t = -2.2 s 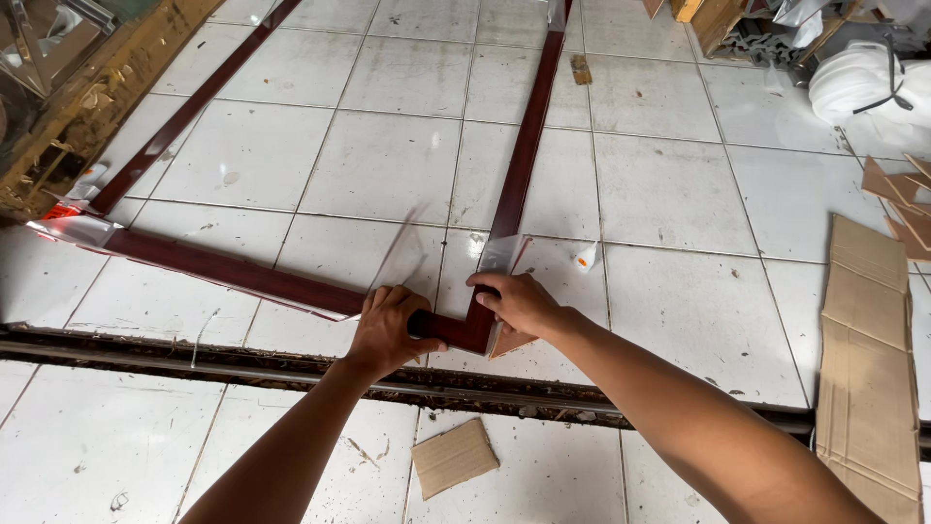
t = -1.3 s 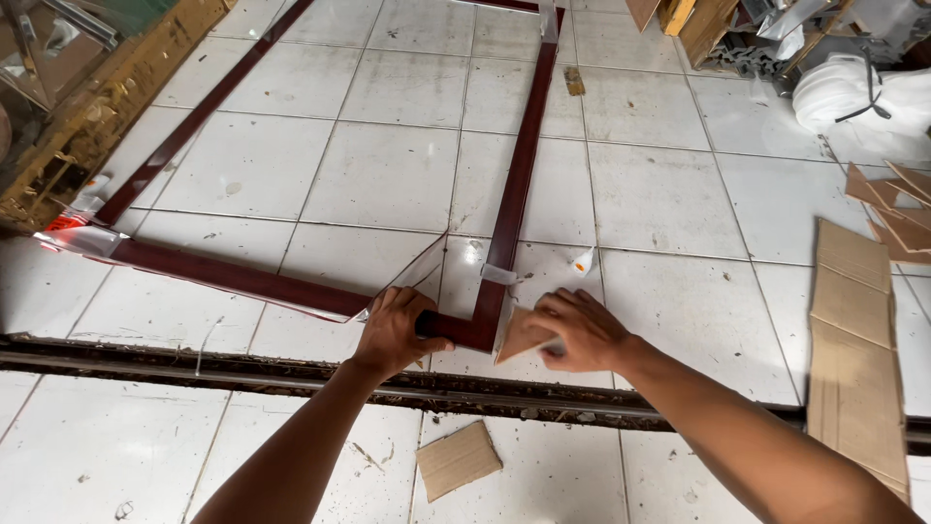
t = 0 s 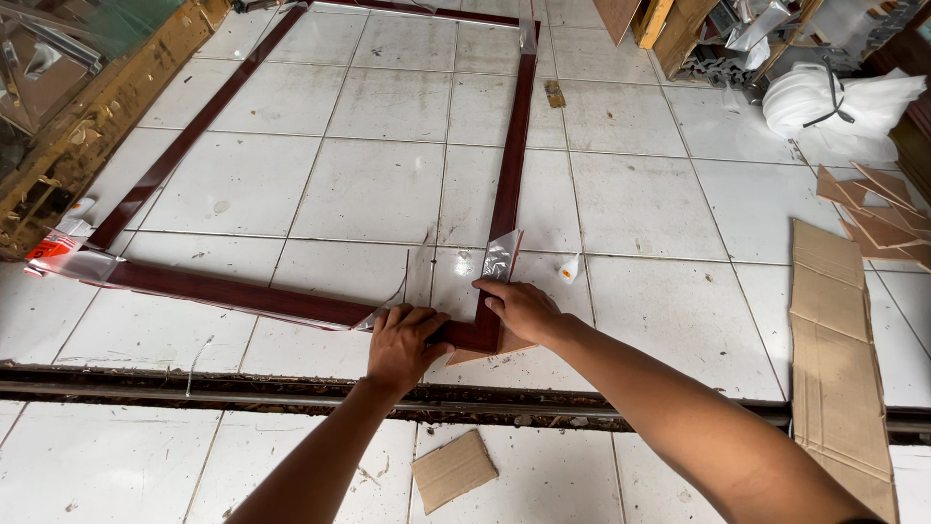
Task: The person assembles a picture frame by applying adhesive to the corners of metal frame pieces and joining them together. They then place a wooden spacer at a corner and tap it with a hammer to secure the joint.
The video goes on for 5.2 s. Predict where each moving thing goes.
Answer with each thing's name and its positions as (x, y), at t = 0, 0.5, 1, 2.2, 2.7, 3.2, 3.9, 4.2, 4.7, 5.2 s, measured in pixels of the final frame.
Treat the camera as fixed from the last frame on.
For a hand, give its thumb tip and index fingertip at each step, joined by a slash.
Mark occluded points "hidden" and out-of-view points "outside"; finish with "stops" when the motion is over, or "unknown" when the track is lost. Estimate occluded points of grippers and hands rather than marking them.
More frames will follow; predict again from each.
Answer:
large maroon picture frame: (514, 154) (512, 151) (512, 151) (512, 151) (512, 151) (512, 151) (512, 151) (512, 151) (512, 151) (549, 80)
small white glue bottle: (569, 269) (569, 269) (574, 262) (561, 254) (558, 253) (617, 172) (613, 67) (583, 62) (571, 101) (617, 52)
left hand: (457, 351)/(457, 316) (465, 351)/(479, 304) (533, 234)/(509, 235) (513, 271)/(473, 259) (504, 269)/(466, 260) (526, 124)/(477, 135) (509, 22)/(477, 41) (517, 77)/(492, 96) (543, 136)/(514, 150) (574, 98)/(542, 96)
right hand: (489, 302)/(475, 286) (519, 307)/(536, 301) (559, 266)/(575, 255) (544, 259)/(548, 241) (542, 260)/(546, 242) (590, 180)/(594, 166) (588, 87)/(595, 82) (567, 82)/(576, 84) (556, 120)/(566, 120) (599, 78)/(609, 72)

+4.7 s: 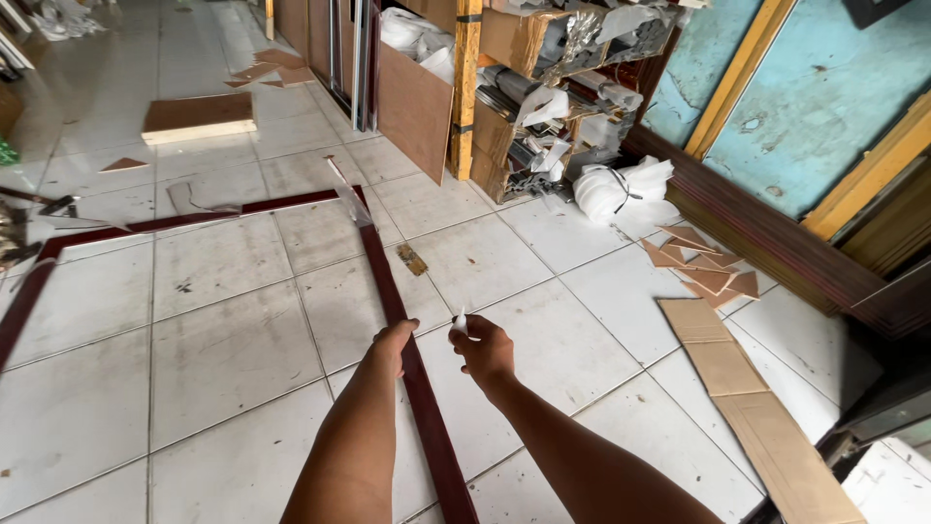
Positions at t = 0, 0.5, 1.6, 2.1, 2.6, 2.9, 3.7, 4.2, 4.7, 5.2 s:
large maroon picture frame: (399, 323) (408, 274) outside outside (89, 99) outside (14, 496) (40, 510) outside outside
small white glue bottle: (460, 323) (490, 277) outside outside outside outside outside outside outside outside
triangular wooden spacer: hidden hidden (755, 209) outside (374, 438) outside hidden hidden outside outside
left hand: (426, 327)/(396, 342) (447, 293)/(408, 292) outside outside (132, 25)/(79, 29) outside (32, 500)/outside (45, 510)/(18, 508) outside outside
right hand: (449, 339)/(455, 326) (479, 295)/(481, 279) outside outside (17, 0)/outside outside outside outside outside outside

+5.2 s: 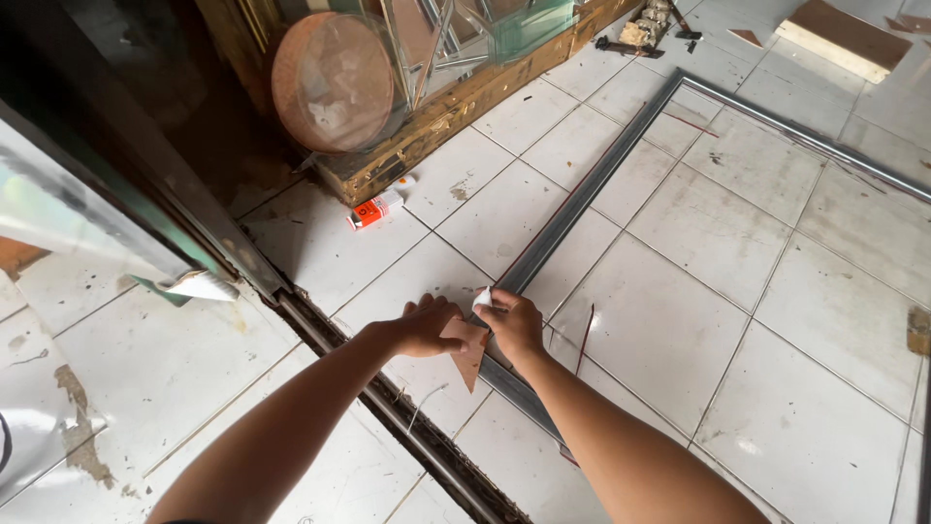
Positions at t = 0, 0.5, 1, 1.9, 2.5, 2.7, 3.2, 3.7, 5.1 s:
small white glue bottle: (482, 300) (495, 301) (505, 310) (489, 345) (486, 347) (488, 347) (484, 346) (494, 345) (451, 253)
triangular wooden spacer: (467, 349) (423, 313) (386, 299) stops
left hand: (468, 358)/(463, 330) (435, 305)/(414, 297) (470, 387)/(478, 347) (451, 363)/(450, 357) (447, 363)/(440, 352) (447, 363)/(441, 352) (446, 362)/(440, 352) (446, 361)/(440, 351) (474, 251)/(471, 233)
right hand: (470, 308)/(473, 290) (483, 310)/(485, 292) (497, 324)/(500, 307) (493, 358)/(487, 344) (489, 363)/(486, 351) (488, 361)/(485, 351) (490, 362)/(486, 351) (499, 360)/(497, 351) (489, 272)/(500, 255)

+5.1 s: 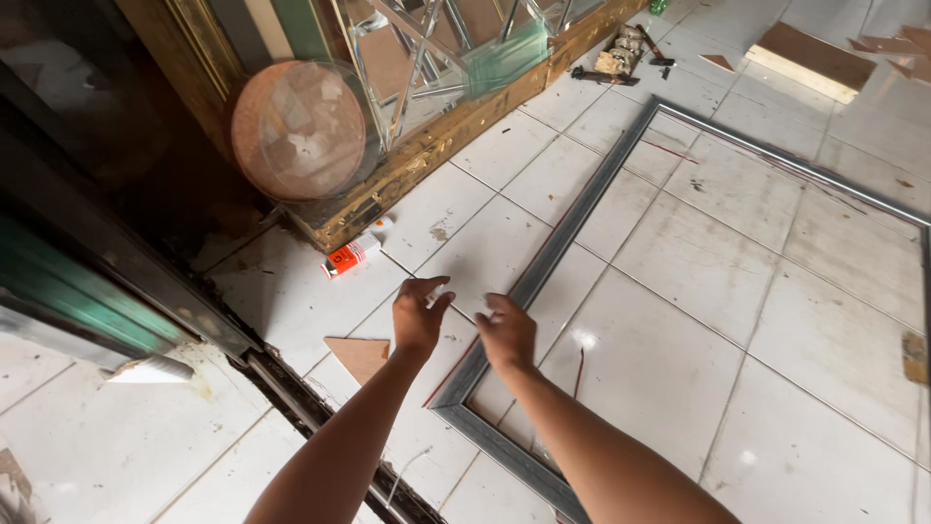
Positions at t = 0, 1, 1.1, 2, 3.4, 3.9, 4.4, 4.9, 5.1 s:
large maroon picture frame: (564, 233) (551, 256) (553, 250) outside hidden hidden hidden hidden hidden
left hand: (455, 295)/(452, 275) (512, 256)/(482, 284) (534, 254)/(516, 291) outside unknown
right hand: (472, 316)/(483, 297) (535, 297)/(532, 296) (536, 298)/(536, 296) outside unknown

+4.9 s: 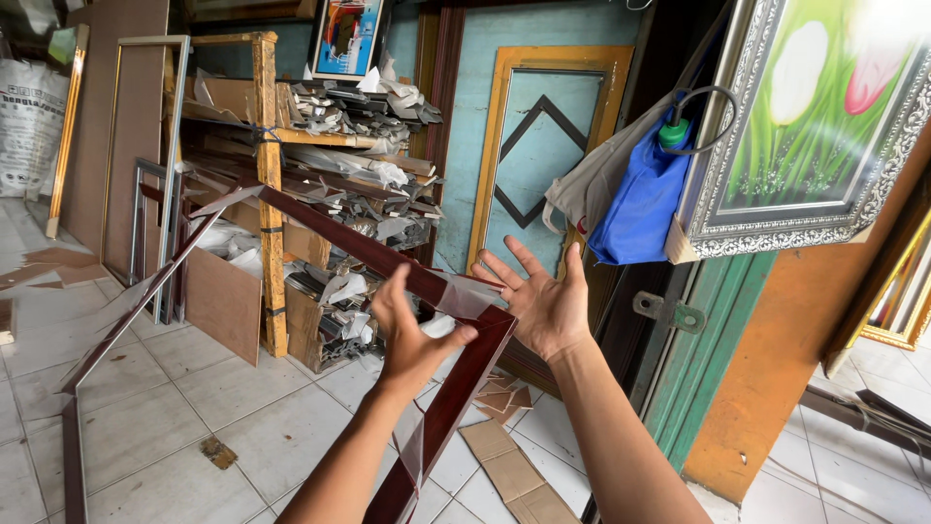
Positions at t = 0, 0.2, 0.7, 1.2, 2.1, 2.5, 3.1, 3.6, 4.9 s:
large maroon picture frame: (364, 250) (359, 248) (359, 250) (336, 233) outside hidden hidden outside outside
left hand: (479, 335)/(408, 272) (484, 329)/(472, 281) (354, 305)/(345, 312) (395, 259)/(393, 259) unknown
right hand: (580, 250)/(508, 247) (582, 249)/(508, 245) (579, 251)/(505, 244) (497, 243)/(450, 247) outside unknown

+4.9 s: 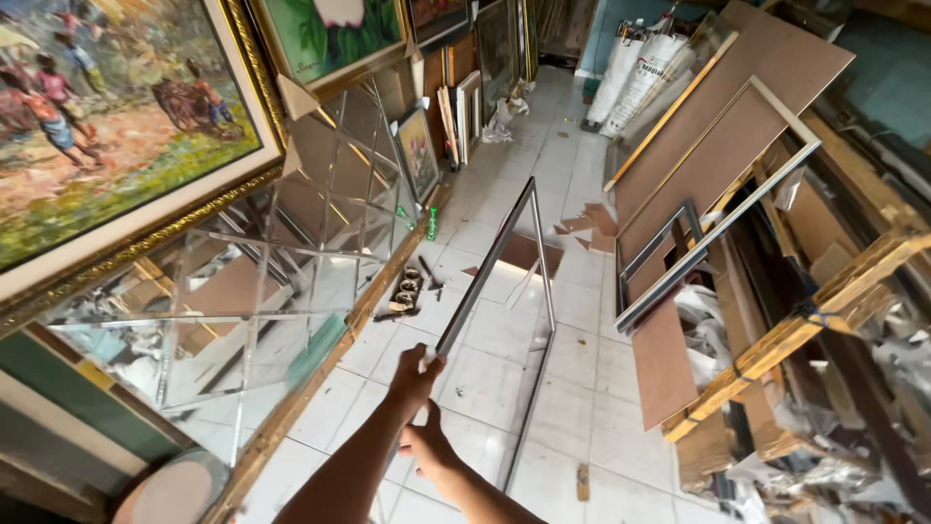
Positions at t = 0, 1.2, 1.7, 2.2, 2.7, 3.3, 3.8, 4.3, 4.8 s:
large maroon picture frame: (449, 339) (527, 269) (485, 252) (462, 239) (470, 258) (493, 281) (489, 279) (492, 305) (430, 351)
small white glue bottle: (429, 357) (524, 247) (492, 219) (451, 226) (477, 245) (545, 272) (546, 267) (566, 304) (514, 349)
left hand: (453, 350)/(435, 342) (527, 260)/(522, 270) (490, 227)/(477, 245) (448, 233)/(442, 249) (467, 243)/(469, 261) (533, 264)/(539, 283) (534, 257)/(542, 271) (557, 293)/(563, 303) (507, 340)/(511, 344)
right hand: (398, 434)/(421, 403) (515, 272)/(509, 285) (480, 237)/(470, 262) (466, 230)/(467, 223) (504, 237)/(489, 245) (531, 248)/(515, 256) (512, 248)/(506, 254) (497, 281)/(497, 286) (443, 336)/(442, 345)

